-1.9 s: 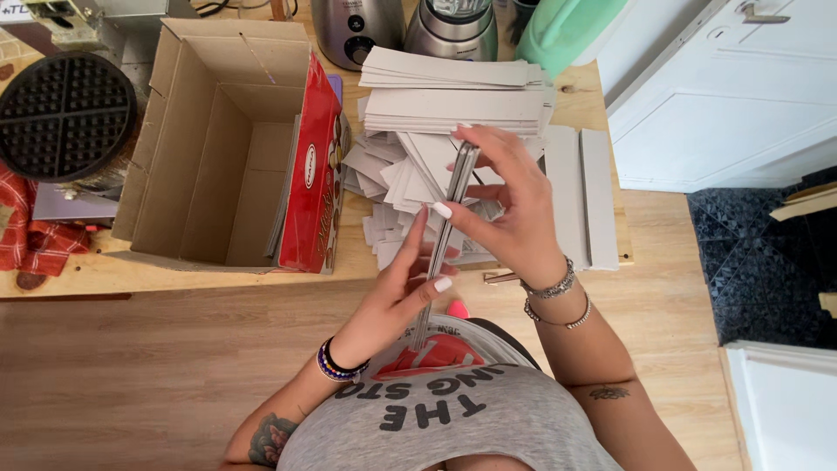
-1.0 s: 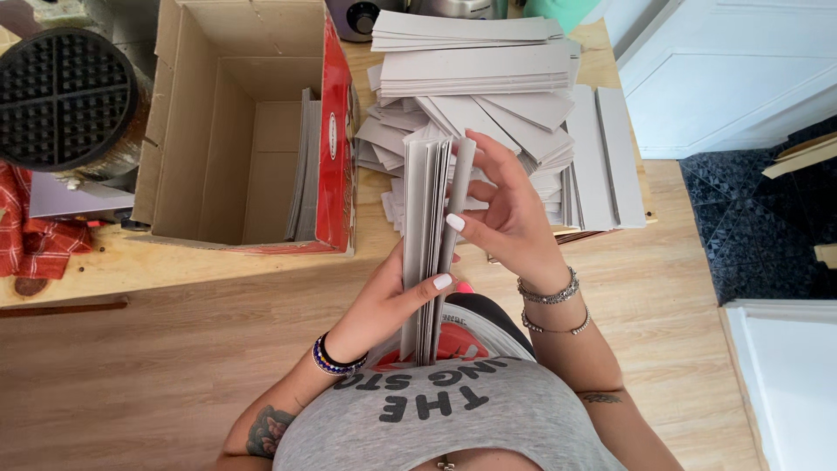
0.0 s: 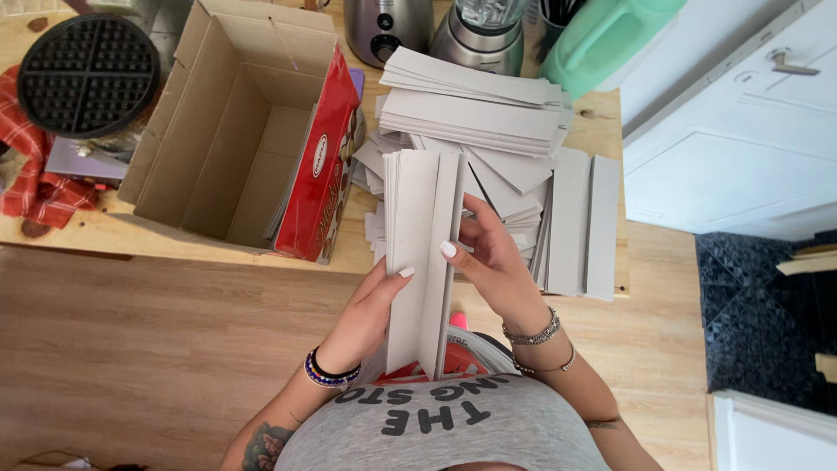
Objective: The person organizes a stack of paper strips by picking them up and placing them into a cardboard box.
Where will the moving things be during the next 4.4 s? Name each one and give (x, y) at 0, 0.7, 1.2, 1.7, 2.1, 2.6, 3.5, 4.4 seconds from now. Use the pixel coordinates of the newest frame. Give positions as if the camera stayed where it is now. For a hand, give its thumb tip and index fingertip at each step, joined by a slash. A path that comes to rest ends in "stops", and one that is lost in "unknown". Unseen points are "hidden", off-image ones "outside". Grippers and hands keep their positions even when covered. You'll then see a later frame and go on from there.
stack of grey paper strips: (421, 259) (409, 261) (413, 265) (421, 257) (383, 245) (414, 253) (428, 269) (452, 265)
left hand: (410, 267)/(410, 237) (433, 285)/(410, 264) (425, 269)/(417, 255) (433, 262)/(432, 242) (399, 253)/(405, 239) (408, 253)/(398, 234) (426, 261)/(446, 254) (454, 267)/(471, 256)
right hand: (443, 248)/(446, 196) (463, 235)/(440, 215) (464, 248)/(460, 248) (436, 251)/(441, 234) (480, 236)/(516, 173) (425, 248)/(420, 213) (421, 231)/(424, 152) (590, 240)/(615, 246)

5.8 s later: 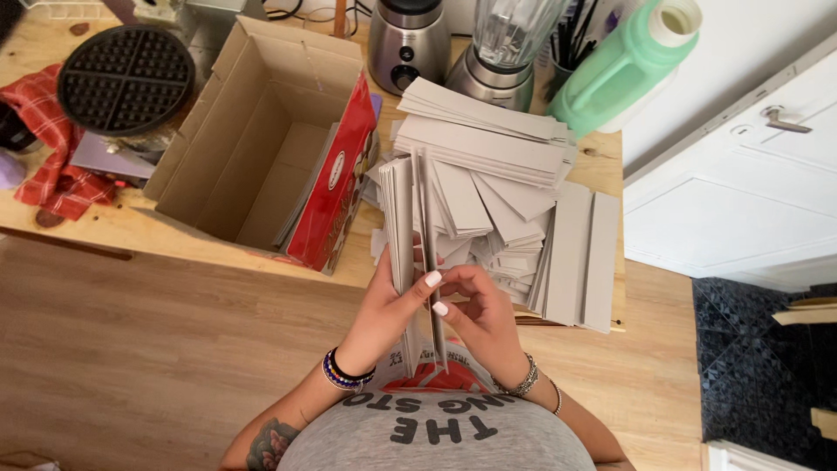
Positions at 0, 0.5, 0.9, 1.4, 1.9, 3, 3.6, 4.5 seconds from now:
stack of grey paper strips: (403, 262) (401, 270) (414, 278) (436, 280) (445, 279) (401, 257) (393, 272) (387, 278)
grey paper strip: (430, 259) (411, 268) hidden hidden hidden hidden hidden hidden
grey paper strip: (602, 262) (602, 262) (602, 262) (599, 259) (606, 261) (449, 258) hidden hidden
left hand: (437, 274)/(418, 239) (398, 262)/(406, 239) (415, 259)/(430, 252) (441, 270)/(458, 272) (447, 272)/(465, 275) (400, 248)/(417, 237) (397, 263)/(423, 265) (391, 279)/(411, 290)
right hand: (437, 305)/(443, 281) (406, 316)/(418, 279) (421, 321)/(423, 281) (587, 262)/(615, 263) (595, 273)/(618, 265) (465, 277)/(455, 271) (585, 255)/(580, 267) (607, 258)/(633, 252)

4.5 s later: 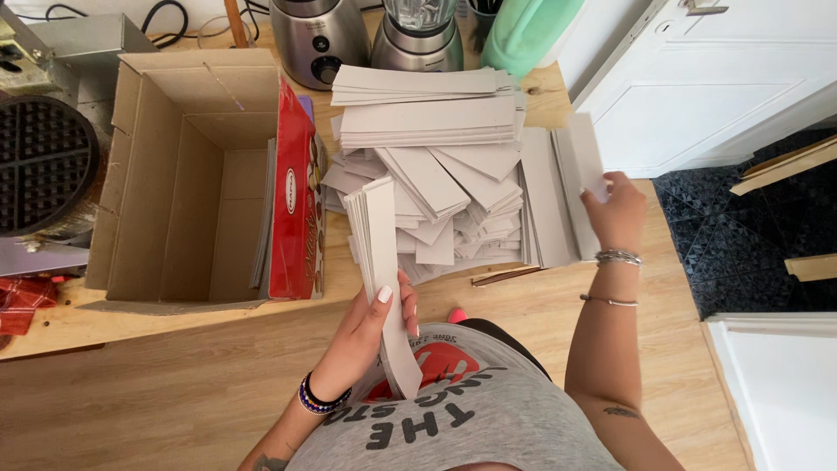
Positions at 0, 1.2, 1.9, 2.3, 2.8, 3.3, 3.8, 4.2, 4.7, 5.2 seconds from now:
stack of grey paper strips: (383, 285) (361, 305) (419, 322) (456, 295) (459, 260) (454, 261) (478, 282) (471, 275) (448, 287) (389, 240)
grey paper strip: (587, 183) (357, 319) hidden hidden hidden hidden hidden hidden hidden hidden
grey paper strip: hidden (553, 220) (582, 192) (583, 189) (539, 219) (472, 255) hidden hidden hidden hidden
left hand: (388, 285)/(411, 288) (352, 306)/(374, 274) (435, 342)/(441, 321) (470, 322)/(483, 297) (459, 260)/(475, 245) (459, 261)/(450, 238) (474, 277)/(482, 261) (495, 285)/(463, 243) (477, 281)/(445, 256) (400, 301)/(359, 245)
right hand: (581, 190)/(603, 177) (366, 330)/(374, 339) (580, 209)/(607, 207) (571, 208)/(596, 222) (536, 268)/(529, 270) (488, 309)/(474, 254) (482, 239)/(466, 161) (453, 237)/(447, 154) (418, 247)/(413, 198) (418, 274)/(380, 279)

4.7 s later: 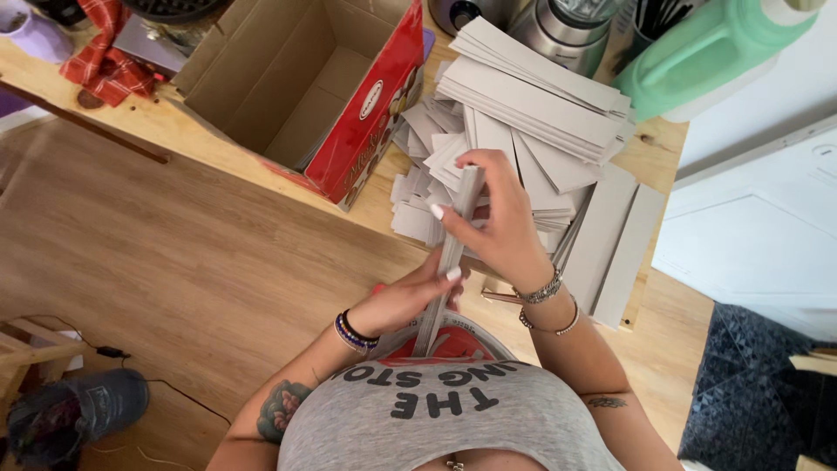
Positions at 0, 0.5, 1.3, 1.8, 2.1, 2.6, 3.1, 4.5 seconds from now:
stack of grey paper strips: (449, 259) (418, 181) (311, 77) (334, 99) (336, 116) (349, 132) (376, 147) (334, 99)
left hand: (476, 267)/(464, 236) (397, 240)/(391, 173) (195, 130)/(206, 116) (199, 122)/(207, 116) (195, 117)/(203, 116) (203, 115)/(210, 115) (213, 120)/(218, 115) (347, 64)/(353, 80)
right hand: (442, 207)/(463, 161) (425, 225)/(390, 208) (320, 66)/(325, 65) (340, 101)/(338, 106) (338, 112)/(338, 118) (358, 129)/(359, 135) (354, 144)/(375, 135) (374, 132)/(372, 102)

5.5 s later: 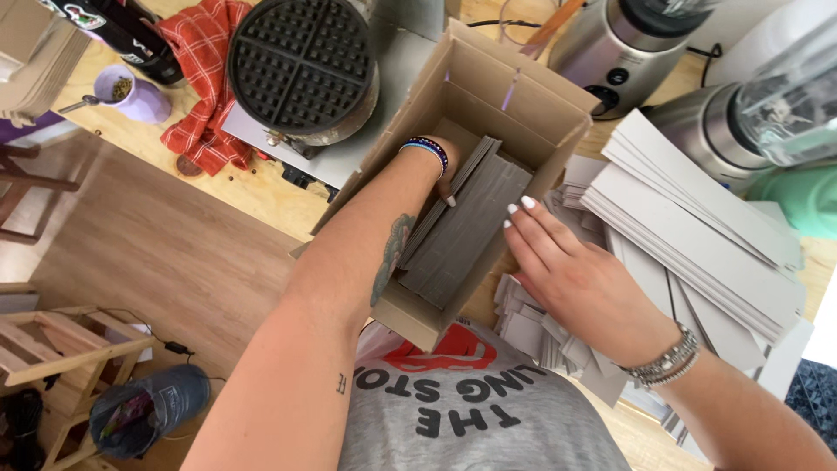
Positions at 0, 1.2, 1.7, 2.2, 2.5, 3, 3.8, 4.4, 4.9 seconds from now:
stack of grey paper strips: (447, 203) (451, 211) (439, 209) (435, 216) (441, 219) (444, 219) (447, 202) (446, 215) (439, 225)
left hand: (450, 209)/(442, 177) (492, 137)/(471, 144) (482, 149)/(478, 149) (496, 132)/(468, 152) (504, 175)/(465, 166) (470, 212)/(441, 210) (447, 187)/(433, 186) (442, 195)/(440, 207) (432, 143)/(428, 139)
right hand: (512, 274)/(509, 227) (514, 277)/(503, 228) (511, 271)/(505, 227) (509, 269)/(500, 221) (510, 266)/(500, 221) (508, 267)/(501, 221) (510, 266)/(503, 219) (507, 263)/(500, 212) (513, 268)/(504, 218)

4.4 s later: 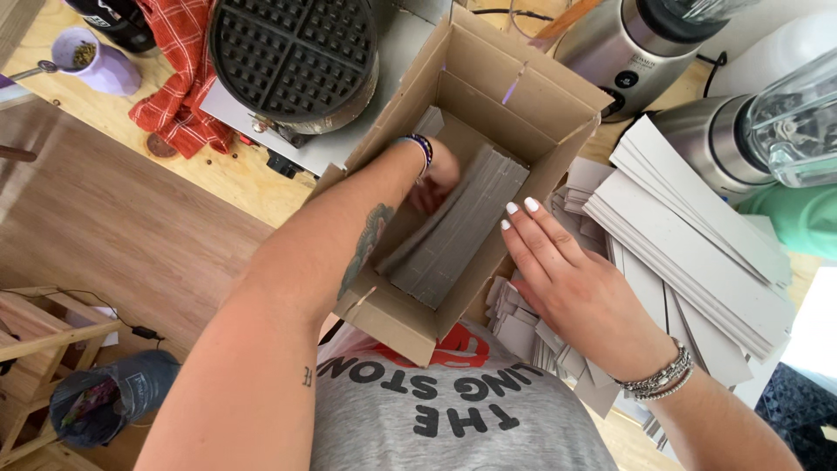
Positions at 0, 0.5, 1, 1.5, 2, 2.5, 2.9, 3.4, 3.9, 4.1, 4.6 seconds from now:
left hand: (435, 192)/(433, 205) (427, 139)/(423, 134) (429, 168)/(427, 157) (443, 124)/(440, 108) (446, 150)/(444, 144) (481, 155)/(449, 134) (464, 145)/(471, 137) (447, 219)/(415, 219) (473, 193)/(485, 152) (475, 183)/(492, 149) (485, 174)/(451, 235)

